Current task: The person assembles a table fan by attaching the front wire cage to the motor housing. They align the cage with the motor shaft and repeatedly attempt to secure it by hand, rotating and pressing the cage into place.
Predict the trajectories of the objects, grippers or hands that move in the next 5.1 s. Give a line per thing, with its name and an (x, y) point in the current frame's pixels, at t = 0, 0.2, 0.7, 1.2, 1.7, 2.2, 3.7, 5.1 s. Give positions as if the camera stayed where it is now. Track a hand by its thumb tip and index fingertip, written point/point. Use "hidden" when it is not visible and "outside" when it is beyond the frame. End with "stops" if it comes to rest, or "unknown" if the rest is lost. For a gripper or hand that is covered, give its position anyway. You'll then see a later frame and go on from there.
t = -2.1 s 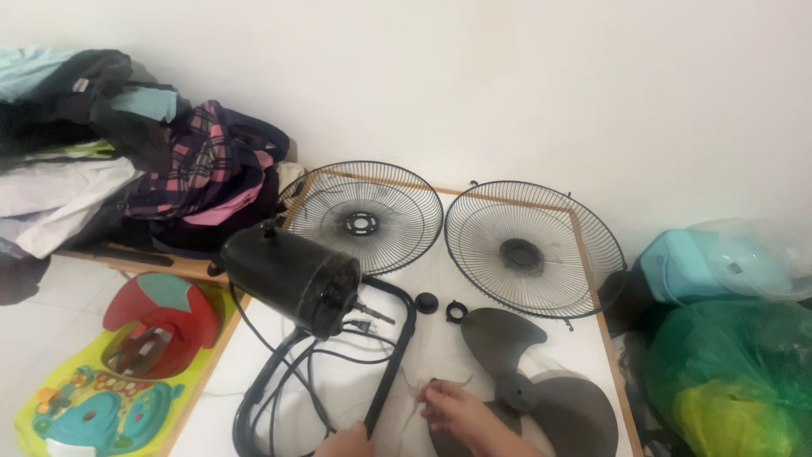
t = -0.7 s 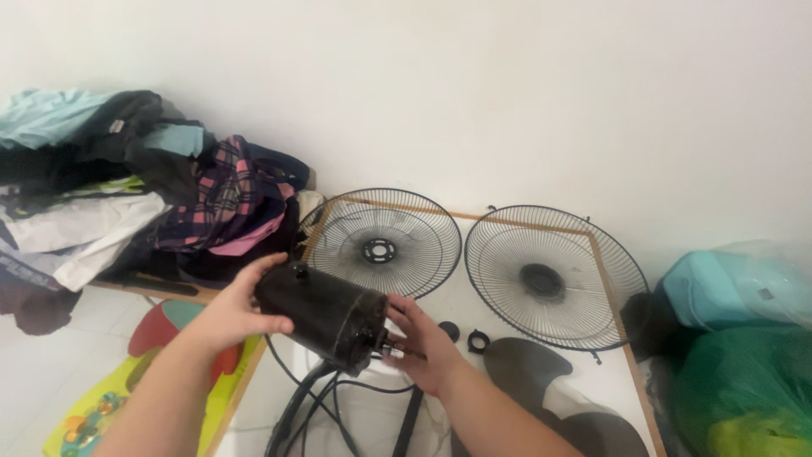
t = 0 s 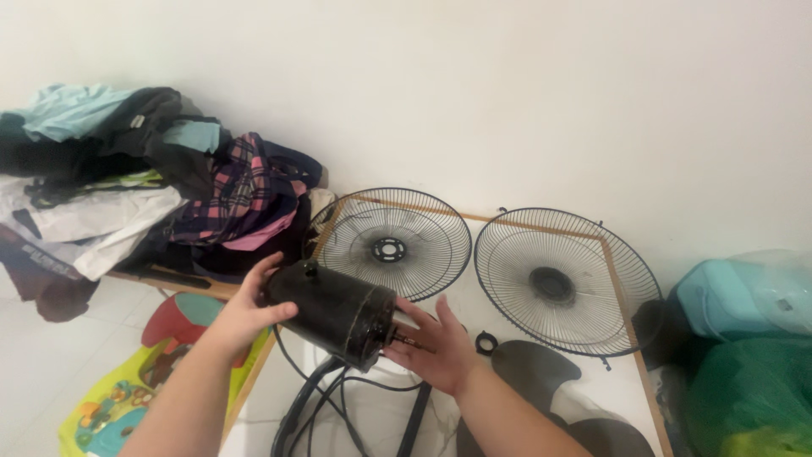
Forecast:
black fan motor on tubular stand: (330, 311) (334, 312) (332, 316) (318, 310) (317, 311) (317, 308) (317, 307) (305, 306)
wire fan cage with open hub: (388, 250) (388, 250) (388, 250) (388, 250) (388, 250) (388, 250) (424, 252) (421, 316)
left hand: (296, 310)/(284, 260) (292, 311)/(281, 265) (291, 316)/(281, 270) (281, 312)/(262, 272) (280, 319)/(260, 279) (280, 324)/(259, 284) (283, 317)/(259, 278) (375, 406)/(359, 358)
right hand: (442, 303)/(400, 306) (404, 376)/(413, 370) (398, 433)/(397, 433) (404, 435)/(404, 411) (421, 345)/(425, 330) (420, 324)/(417, 320) (478, 251)/(489, 214) (508, 261)/(534, 232)

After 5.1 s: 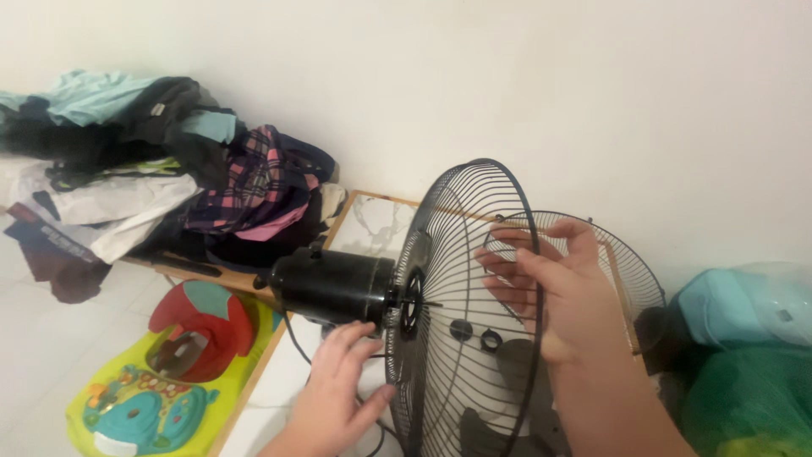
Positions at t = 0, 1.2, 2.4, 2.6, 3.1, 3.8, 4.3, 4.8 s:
wire fan cage with open hub: (438, 305) (427, 301) (422, 310) (423, 312) (406, 306) (406, 302) (396, 298) (400, 292)
left hand: (389, 391)/(375, 344) (463, 416)/(424, 328) (468, 265)/(429, 184) (488, 239)/(463, 162) (464, 277)/(456, 189) (455, 385)/(439, 276) (444, 406)/(430, 294) (469, 379)/(439, 271)
right hand: (526, 253)/(551, 227) (491, 277)/(494, 262) (398, 401)/(401, 397) (400, 400)/(402, 393) (403, 384)/(404, 369) (404, 344)/(397, 324) (386, 330)/(399, 311) (396, 339)/(385, 319)

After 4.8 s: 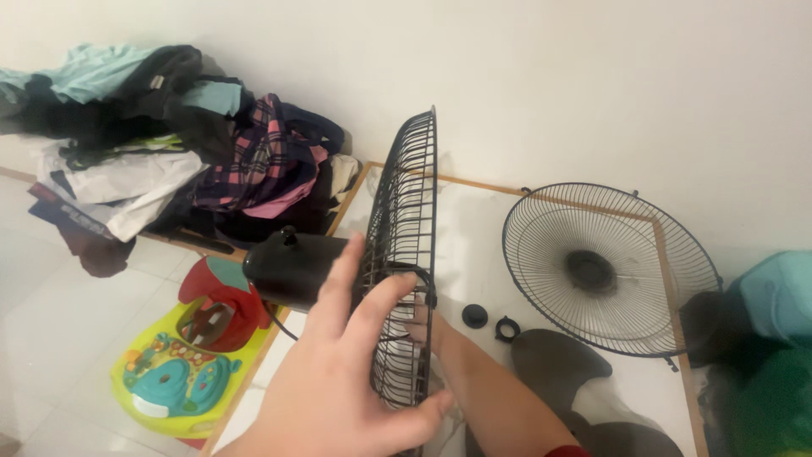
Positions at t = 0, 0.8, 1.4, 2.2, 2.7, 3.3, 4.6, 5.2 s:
black fan motor on tubular stand: (304, 270) (304, 270) (324, 279) (324, 280) (323, 284) (326, 286) (322, 282) (308, 293)
wire fan cage with open hub: (398, 279) (412, 288) (424, 290) (424, 294) (414, 297) (427, 292) (415, 289) (429, 290)
left hand: (440, 401)/(406, 273) (277, 250)/(260, 222) (287, 253)/(289, 239) (286, 251)/(286, 236) (298, 253)/(280, 232) (294, 254)/(283, 234) (300, 257)/(281, 238) (349, 317)/(344, 251)
right hand: (404, 323)/(395, 302) (383, 326)/(381, 311) (390, 305)/(402, 273) (396, 318)/(402, 266) (391, 312)/(399, 313) (402, 326)/(405, 271) (397, 322)/(401, 273) (404, 322)/(407, 250)

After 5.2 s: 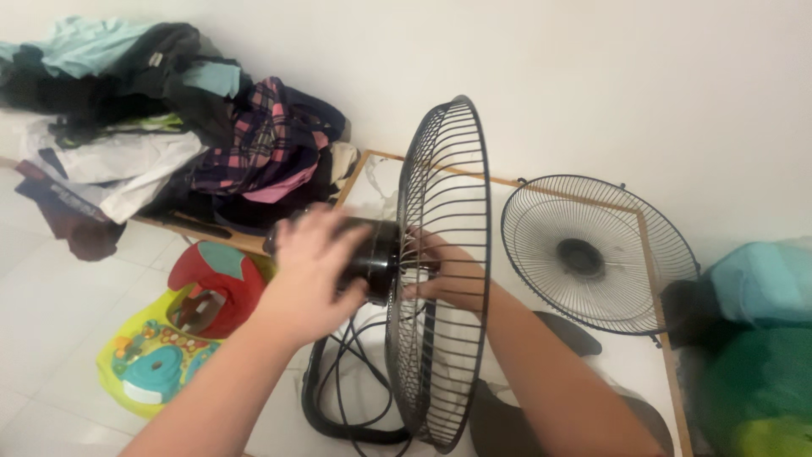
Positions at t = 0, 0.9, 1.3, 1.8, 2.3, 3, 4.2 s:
left hand: (362, 289)/(359, 225) (355, 301)/(371, 216) stops
right hand: (410, 297)/(412, 229) (412, 280)/(412, 242) (403, 291)/(406, 254) (404, 267)/(411, 253) (404, 279)/(409, 254) (403, 294)/(409, 231) (398, 293)/(404, 233)

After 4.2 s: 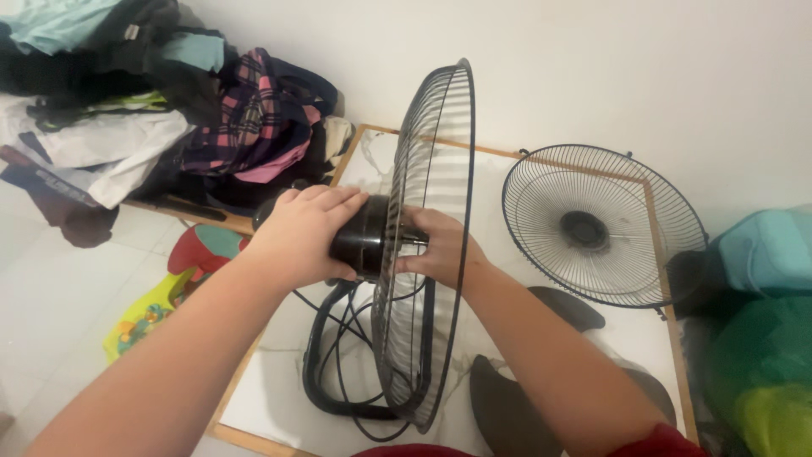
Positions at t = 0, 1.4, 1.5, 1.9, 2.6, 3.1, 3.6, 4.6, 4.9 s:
wire fan cage with open hub: (419, 244) (417, 245) (423, 243) (424, 246) (440, 247) (441, 243) (438, 247) (408, 255) (399, 252)
right hand: (390, 271)/(395, 209) (538, 221)/(423, 211) (468, 245)/(431, 219) (474, 283)/(455, 218) (534, 207)/(515, 190) (547, 201)/(538, 194) (542, 241)/(522, 218) (443, 183)/(427, 154) (425, 251)/(417, 202)

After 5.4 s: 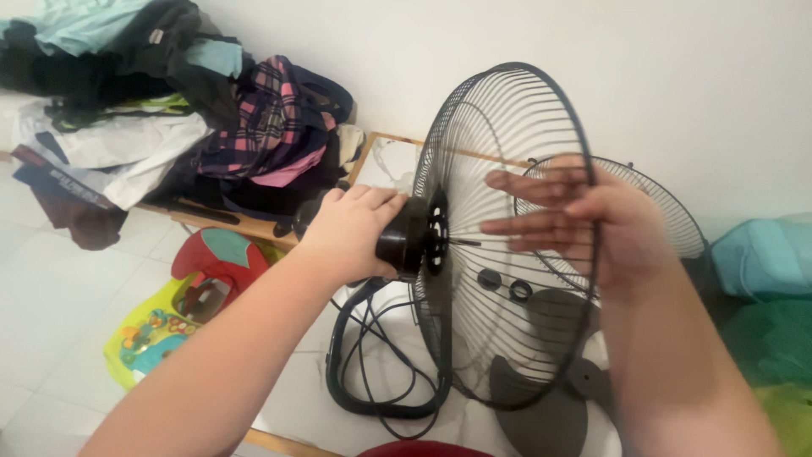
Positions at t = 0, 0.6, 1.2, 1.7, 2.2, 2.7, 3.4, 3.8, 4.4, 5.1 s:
black fan motor on tubular stand: (364, 231) (365, 232) (366, 232) (365, 231) (364, 232) (363, 231) (388, 226) stops
wire fan cage with open hub: (485, 236) (492, 237) (496, 240) (476, 234) (466, 244) (459, 243) (457, 239) (431, 233) (436, 233) (450, 227)
right hand: (574, 217)/(549, 186) (607, 322)/(581, 272) (618, 315)/(582, 269) (558, 295)/(526, 241) (513, 232)/(503, 190) (485, 201)/(475, 168) (430, 405)/(409, 320) (436, 425)/(426, 406) (433, 415)/(419, 375) (415, 247)/(407, 221)

